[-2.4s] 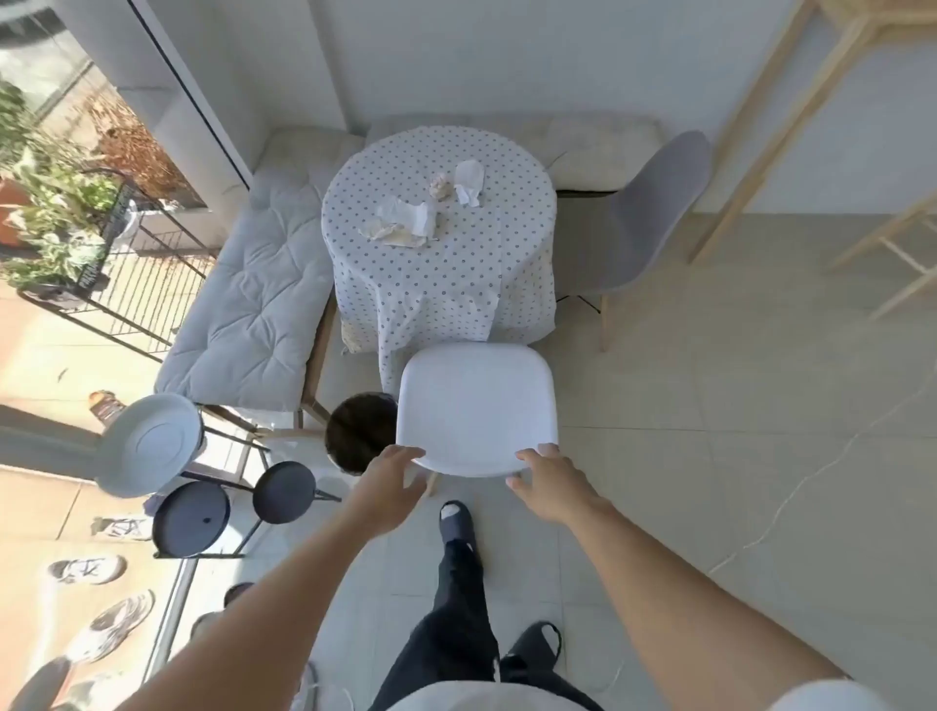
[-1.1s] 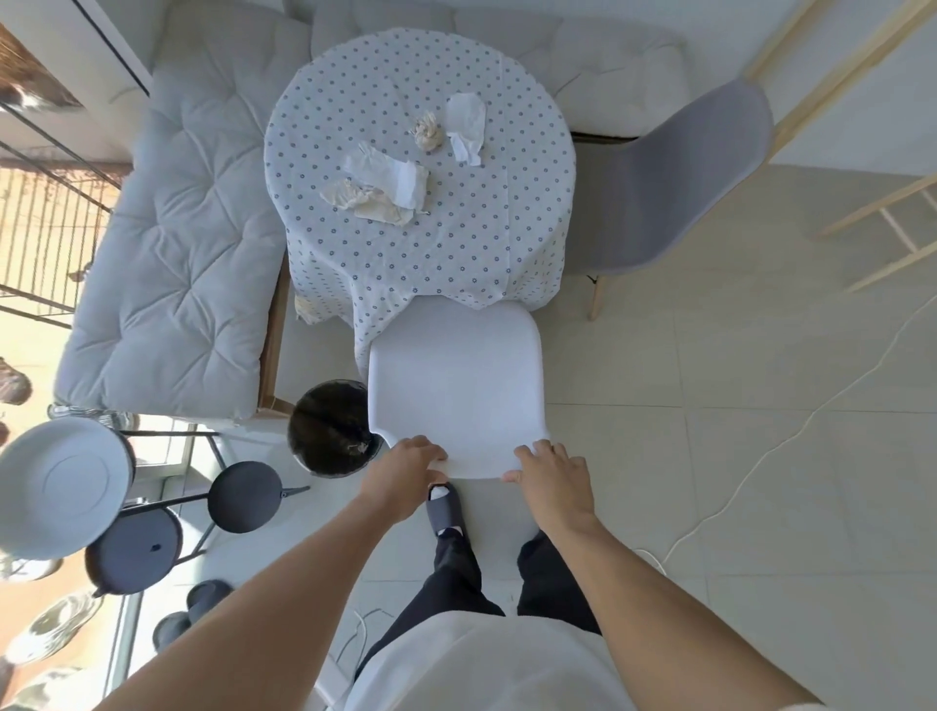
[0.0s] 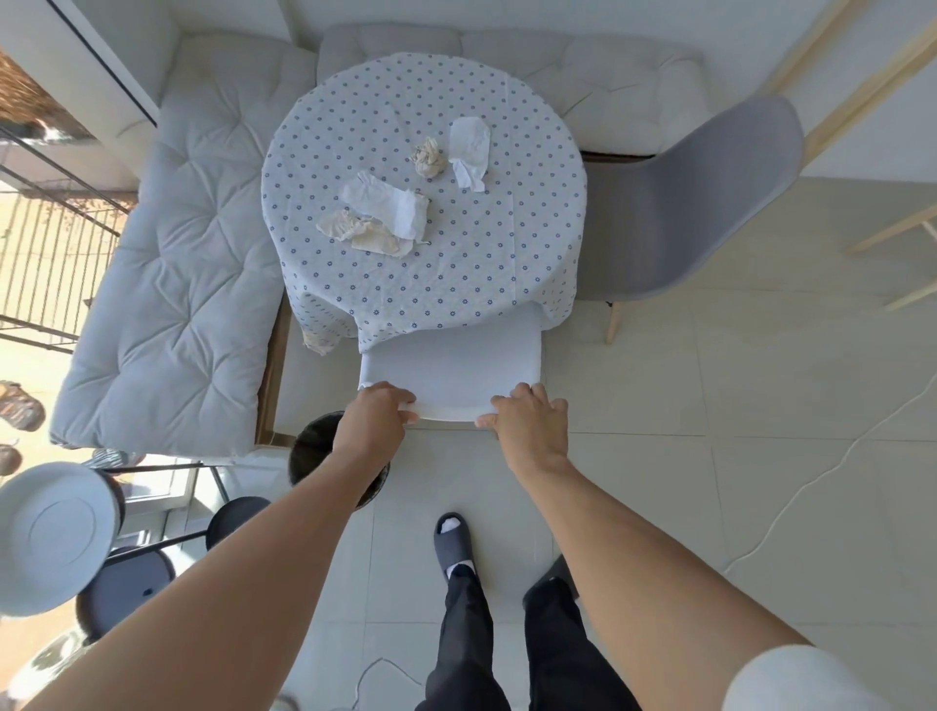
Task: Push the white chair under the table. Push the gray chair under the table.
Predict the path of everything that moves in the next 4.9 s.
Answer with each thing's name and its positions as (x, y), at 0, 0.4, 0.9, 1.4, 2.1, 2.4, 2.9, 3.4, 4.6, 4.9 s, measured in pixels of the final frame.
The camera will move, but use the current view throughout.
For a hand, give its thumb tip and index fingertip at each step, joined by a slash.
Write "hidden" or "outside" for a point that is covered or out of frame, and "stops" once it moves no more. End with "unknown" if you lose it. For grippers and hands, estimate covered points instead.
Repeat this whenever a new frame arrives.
white chair: (451, 374) (455, 372) (514, 355) stops
gray chair: (681, 208) (681, 208) (681, 208) (681, 208) (681, 208) (681, 208) (681, 208) (681, 208) (658, 207) (647, 207)
left hand: (405, 412)/(412, 397) (421, 415)/(414, 403) (511, 300)/(512, 293) (768, 205)/(754, 197) (911, 150)/(894, 156) (902, 102)/(884, 112) (839, 62)/(824, 73) (799, 99)/(785, 110) (826, 153)/(793, 166) (812, 161)/(788, 165)
right hand: (485, 416)/(498, 416) (500, 419)/(517, 412) (708, 357)/(713, 353) outside outside outside outside (857, 46)/(829, 53) (830, 133)/(808, 122) (824, 133)/(803, 123)

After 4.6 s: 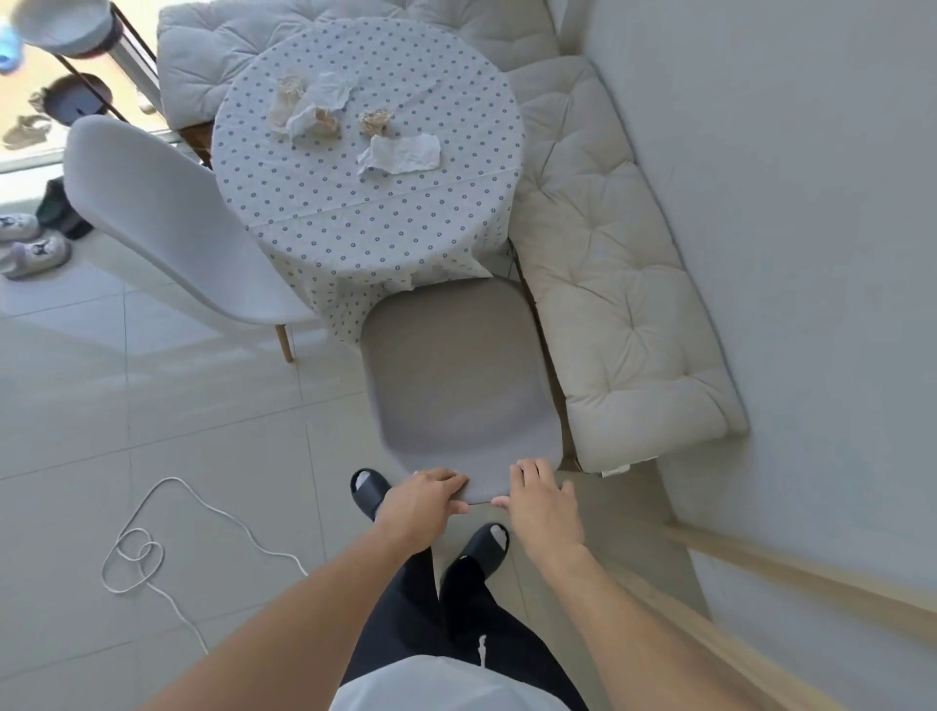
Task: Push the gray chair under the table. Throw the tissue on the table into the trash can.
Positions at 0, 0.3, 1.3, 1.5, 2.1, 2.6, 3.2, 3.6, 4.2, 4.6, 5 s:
gray chair: (461, 388) (464, 382) (452, 330) (452, 321) (448, 316) (491, 383) stops
left hand: (467, 500)/(463, 477) (455, 486)/(458, 468) (443, 370)/(449, 363) (441, 354)/(448, 349) (425, 342)/(423, 349) (267, 251)/(280, 256) outside outside outside outside outside/(62, 5)
right hand: (494, 500)/(524, 482) (487, 487)/(519, 473) (477, 371)/(500, 362) (474, 356)/(497, 341) (471, 351)/(485, 339) (392, 247)/(414, 238) (182, 136)/(213, 124) (118, 95)/(147, 87) (144, 87)/(177, 90) (176, 79)/(212, 95) (177, 109)/(210, 128)

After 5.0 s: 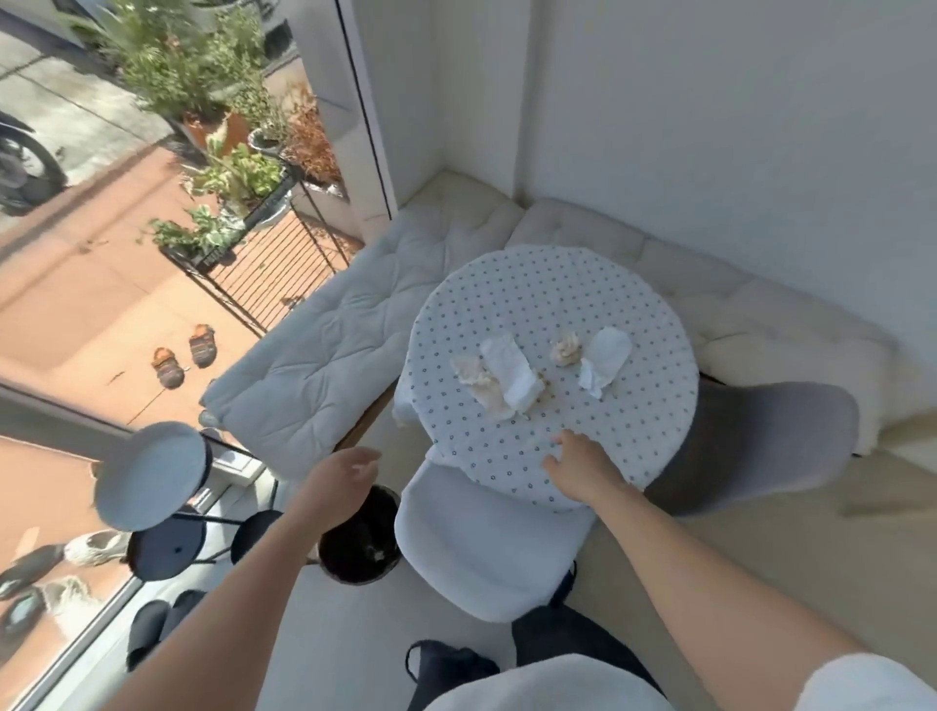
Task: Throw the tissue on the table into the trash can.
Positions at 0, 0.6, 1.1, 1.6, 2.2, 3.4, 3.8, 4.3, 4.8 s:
long white tissue: (511, 371) (511, 371) (509, 365) (504, 375) (476, 397) (259, 532) (272, 542) (314, 544) (330, 549)
white tissue: (603, 361) (603, 361) (604, 360) (604, 368) (555, 416) (321, 516) (323, 528) (353, 539) (376, 549)
left hand: (373, 463)/(382, 454) (461, 390)/(467, 389) (546, 383)/(530, 378) (516, 373)/(513, 378) (434, 397)/(431, 402) (151, 550)/(153, 551) (182, 546)/(182, 548) (252, 536)/(253, 539) (302, 536)/(306, 538)
right hand: (549, 454)/(558, 446) (588, 380)/(598, 369) (599, 386)/(606, 373) (610, 381)/(612, 384) (556, 420)/(557, 420) (272, 538)/(268, 535) (267, 539)/(264, 539) (319, 530)/(318, 530) (353, 536)/(350, 535)

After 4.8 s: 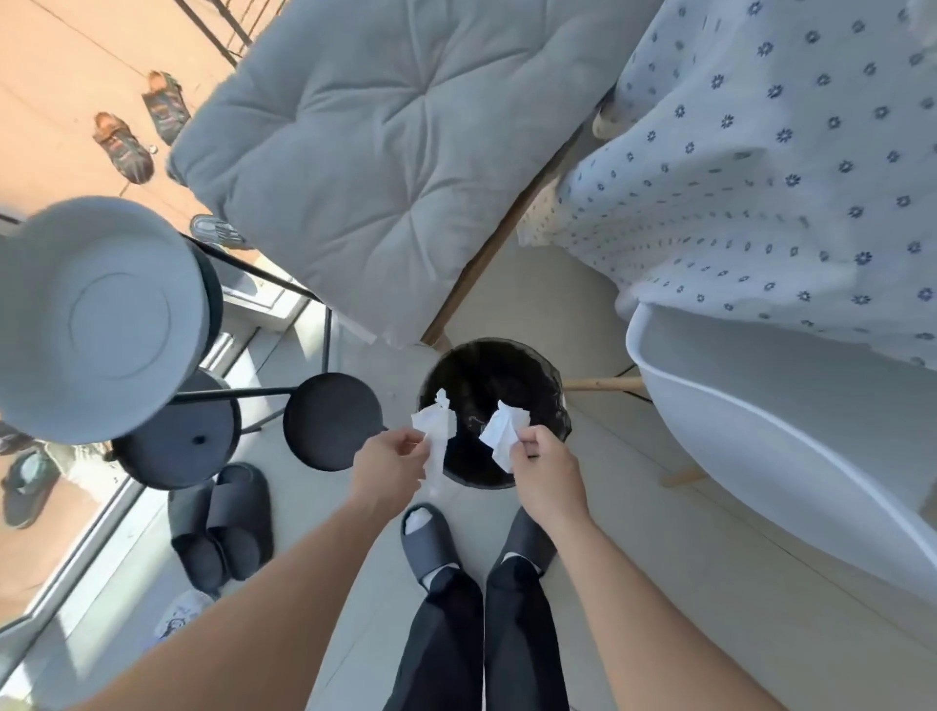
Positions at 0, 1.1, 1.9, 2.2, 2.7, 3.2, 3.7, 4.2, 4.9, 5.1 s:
long white tissue: (433, 432) (479, 424) stops
white tissue: (504, 434) (508, 400) stops
crumpled beige tissue: outside outside outside outside outside outside (888, 118) (795, 150) (502, 395) (446, 421)
small beige tissue wad: outside outside outside outside outside outside outside outside (605, 409) (544, 446)
left hand: (424, 442)/(432, 446) (440, 462)/(446, 447) unknown
right hand: (521, 445)/(511, 441) (546, 504)/(531, 476) unknown

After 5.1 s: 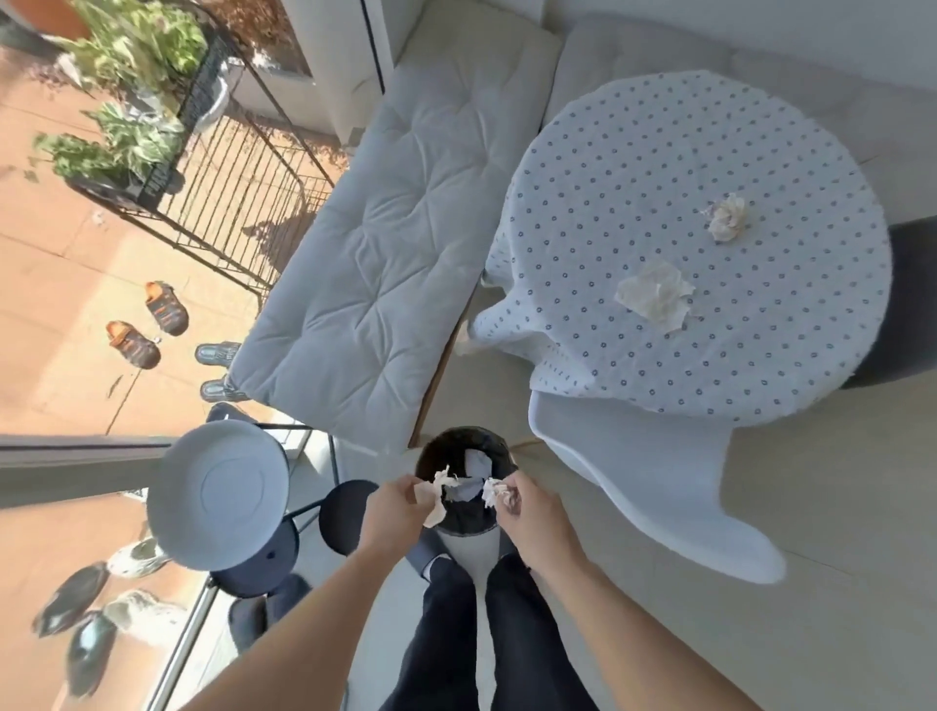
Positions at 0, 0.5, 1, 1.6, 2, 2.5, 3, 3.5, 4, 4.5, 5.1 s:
crumpled beige tissue: (435, 495) (449, 498) (455, 482) stops
small beige tissue wad: (498, 494) (484, 494) (470, 482) stops
flat beige tissue: (656, 295) (656, 295) (656, 295) (656, 295) (656, 295) (656, 295) (656, 295) (656, 294) (638, 306) (570, 340) (443, 467)
beige tissue ball: (726, 218) (726, 218) (726, 218) (726, 218) (726, 218) (726, 218) (726, 218) (726, 218) (715, 248) (672, 316) (532, 453)
left hand: (428, 491)/(427, 491) (442, 494)/(442, 487) (446, 511)/(435, 493) (408, 454)/(399, 419) (403, 355)/(395, 314) (548, 314)/(543, 283) (637, 292)/(624, 270) (645, 296)/(628, 281) (611, 310)/(605, 311) (551, 354)/(547, 354) (424, 477)/(419, 492)
right hand: (499, 505)/(504, 497) (479, 499)/(480, 489) (481, 502)/(481, 487) (478, 434)/(483, 410) (576, 367)/(589, 335) (767, 332)/(788, 303) (782, 261)/(795, 242) (732, 240)/(750, 207) (717, 257)/(725, 242) (677, 326)/(685, 312) (532, 469)/(541, 453)

